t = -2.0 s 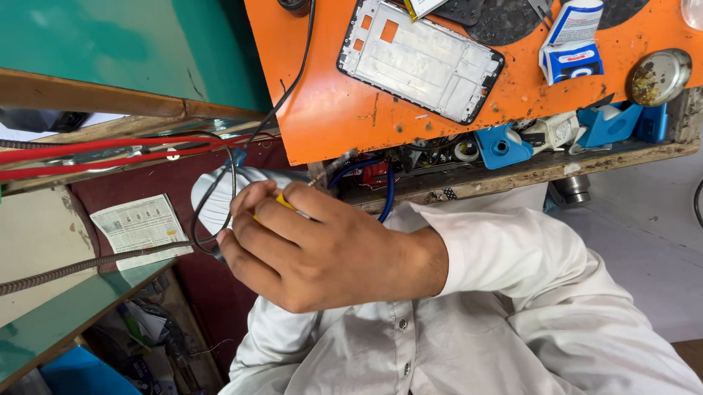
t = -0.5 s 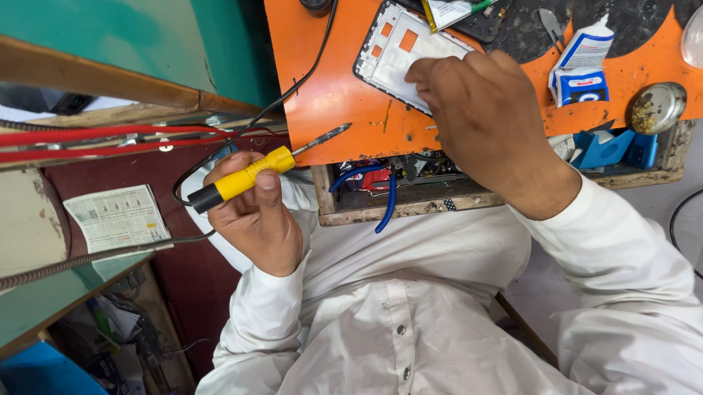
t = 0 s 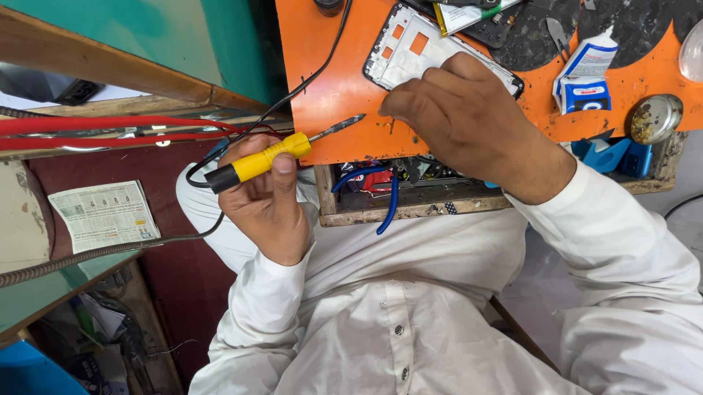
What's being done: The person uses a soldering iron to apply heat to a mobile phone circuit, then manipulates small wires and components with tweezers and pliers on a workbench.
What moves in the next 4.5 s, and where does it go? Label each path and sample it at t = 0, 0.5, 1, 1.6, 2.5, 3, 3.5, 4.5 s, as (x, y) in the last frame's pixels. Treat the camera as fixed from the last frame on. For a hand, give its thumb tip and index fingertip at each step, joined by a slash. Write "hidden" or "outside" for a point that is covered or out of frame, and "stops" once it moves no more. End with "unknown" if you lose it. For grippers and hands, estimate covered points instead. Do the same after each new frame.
yellow-handled soldering iron: (283, 150) (281, 147) (281, 155) (286, 168) (295, 209) (284, 213) (293, 217) (294, 219)
thin brown flex strip: (392, 124) (392, 124) (395, 132) (376, 142) hidden hidden hidden hidden
blue-handled pliers: (380, 184) (380, 184) (380, 184) (380, 184) (380, 184) (380, 184) (366, 184) hidden
left hand: (286, 159)/(262, 147) (284, 155)/(261, 144) (283, 163)/(259, 149) (291, 181)/(265, 166) (304, 235)/(265, 212) (286, 240)/(245, 217) (299, 243)/(261, 223) (300, 248)/(259, 226)
right hand: (406, 113)/(398, 103) (415, 124)/(407, 116) (398, 160)/(398, 151) (396, 171)/(398, 163) (445, 211)/(437, 193) (399, 217)/(390, 209) (386, 210)/(382, 204) (387, 190)/(389, 193)

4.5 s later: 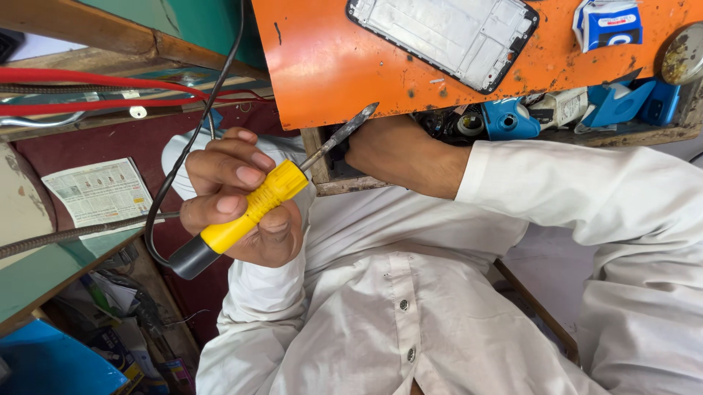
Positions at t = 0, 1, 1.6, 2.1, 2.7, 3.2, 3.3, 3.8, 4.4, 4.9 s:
yellow-handled soldering iron: (277, 189) (271, 187) (313, 197) (311, 214) (379, 201) (414, 238) (417, 242) (625, 159) (602, 133) (471, 151)
metal tweezers: hidden hidden hidden hidden (421, 221) (397, 231) (392, 234) (371, 243) (360, 195) (414, 206)
left hand: (286, 221)/(237, 198) (282, 213)/(231, 197) (335, 230)/(289, 220) (335, 243)/(290, 232) (387, 225)/(392, 226) (396, 234)/(440, 252) (399, 241)/(450, 251) (387, 243)/(358, 201) (370, 192)/(373, 165) (408, 225)/(389, 180)
right hand: (386, 156)/(388, 159) (381, 98)/(395, 84) (472, 151)/(452, 138) (532, 173)/(503, 146) (422, 225)/(428, 223) (429, 214)/(417, 197) (428, 225)/(413, 202) (565, 192)/(597, 152) (601, 194)/(620, 143) (437, 216)/(477, 168)

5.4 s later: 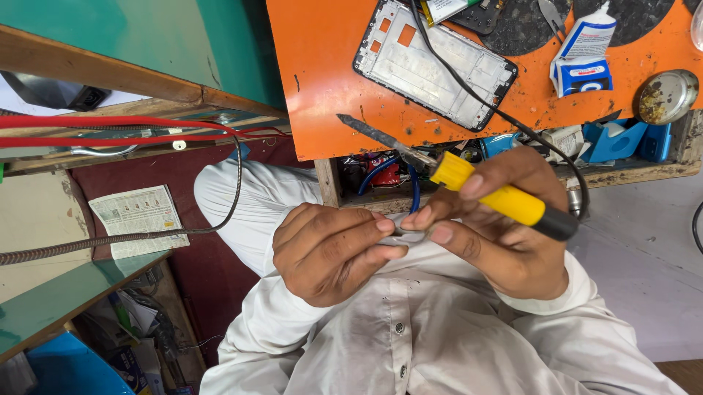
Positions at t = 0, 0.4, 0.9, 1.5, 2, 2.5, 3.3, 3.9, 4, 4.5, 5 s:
yellow-handled soldering iron: (466, 180) (546, 155) (547, 166) (551, 163) (541, 168) (406, 195) (493, 118) (479, 120) stops
metal tweezers: (395, 230) (356, 225) (320, 185) (327, 185) (327, 186) (350, 208) (345, 175) (348, 171) (350, 171) (339, 169) (311, 150)
left hand: (406, 254)/(381, 225) (378, 227)/(350, 212) (333, 180)/(324, 170) (337, 178)/(334, 168) (341, 178)/(339, 168) (364, 211)/(363, 182) (363, 154)/(350, 137) (368, 146)/(356, 126) (367, 145)/(355, 126) (363, 147)/(352, 125) (344, 143)/(336, 125)
right hand: (441, 232)/(470, 189) (508, 180)/(552, 160) (517, 207)/(553, 182) (515, 205)/(560, 173) (501, 212)/(544, 177) (393, 204)/(387, 203) (440, 134)/(480, 127) (435, 137)/(468, 129) stops

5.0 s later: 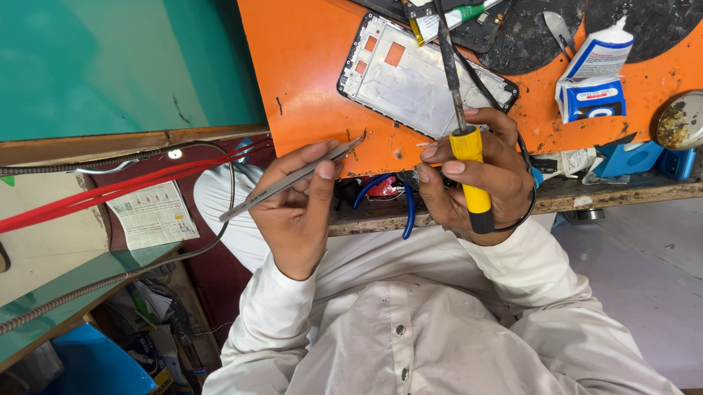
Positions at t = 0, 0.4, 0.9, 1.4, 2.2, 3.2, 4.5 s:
yellow-handled soldering iron: (468, 151) (469, 155) (468, 156) (466, 154) (464, 155) (382, 167) (405, 125)
metal tweezers: (294, 177) (298, 164) (291, 162) (295, 162) (299, 172) (270, 182) (283, 173)
left hand: (329, 169)/(321, 149) (330, 157)/(317, 131) (331, 152)/(318, 128) (334, 154)/(323, 138) (334, 161)/(328, 147) (303, 167)/(295, 154) (312, 164)/(302, 147)
right hand: (423, 164)/(458, 164) (424, 168)/(459, 169) (423, 170)/(457, 170) (421, 170)/(456, 168) (421, 168)/(455, 167) (346, 195)/(357, 175) (365, 151)/(379, 124)

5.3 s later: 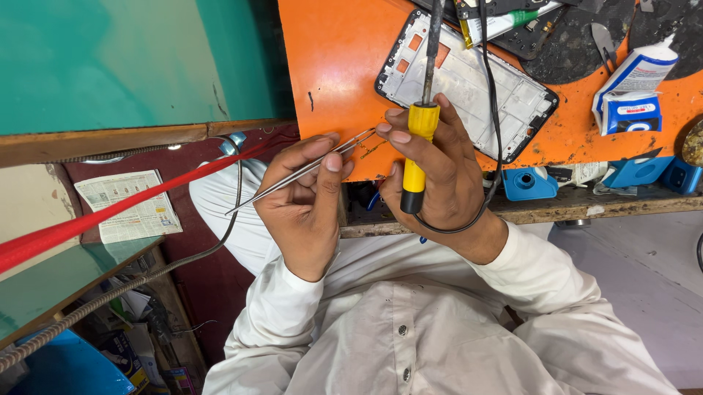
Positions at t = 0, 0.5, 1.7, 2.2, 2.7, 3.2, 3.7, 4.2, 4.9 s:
yellow-handled soldering iron: (422, 129) (421, 130) (448, 144) stops
metal tweezers: (301, 172) (299, 169) (292, 150) (291, 149) (295, 172) (286, 153) stops
left hand: (334, 161)/(326, 143) (332, 160)/(325, 144) (325, 148)/(317, 130) (324, 148)/(316, 132) (333, 160)/(325, 148) (324, 151)/(314, 136) stops
right hand: (400, 157)/(399, 135) (393, 163)/(398, 138) (409, 160)/(431, 150) (412, 158)/(430, 154) (415, 162)/(435, 153) (415, 161)/(436, 152) (412, 161)/(432, 157) stops

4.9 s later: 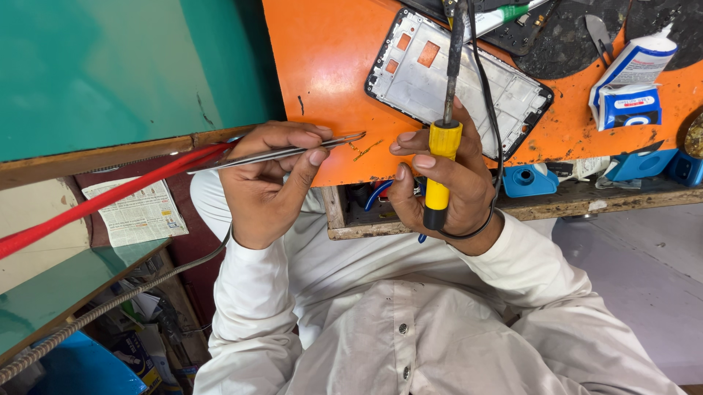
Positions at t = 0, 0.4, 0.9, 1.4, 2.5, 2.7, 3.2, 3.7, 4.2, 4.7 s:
yellow-handled soldering iron: (444, 146) (442, 145) (441, 144) (440, 145) (434, 147) (423, 149) (377, 110) (426, 153) (459, 146) (471, 126)
metal tweezers: (277, 154) (277, 151) (278, 160) (280, 158) (273, 155) (268, 188) (284, 225) (313, 206) (302, 196) (301, 190)
left hand: (320, 153)/(311, 139) (318, 150)/(309, 138) (317, 155)/(307, 143) (320, 156)/(311, 142) (316, 153)/(305, 140) (307, 177)/(294, 169) (324, 218)/(312, 210) (361, 205)/(355, 185) (343, 191)/(335, 173) (342, 182)/(333, 166)
right hand: (406, 161)/(424, 158) (406, 160)/(423, 159) (403, 158)/(422, 156) (402, 160)/(422, 160) (398, 159)/(417, 160) (380, 150)/(401, 155) (386, 152)/(357, 122) (410, 164)/(406, 162) (410, 158)/(433, 161) (414, 147)/(449, 139)

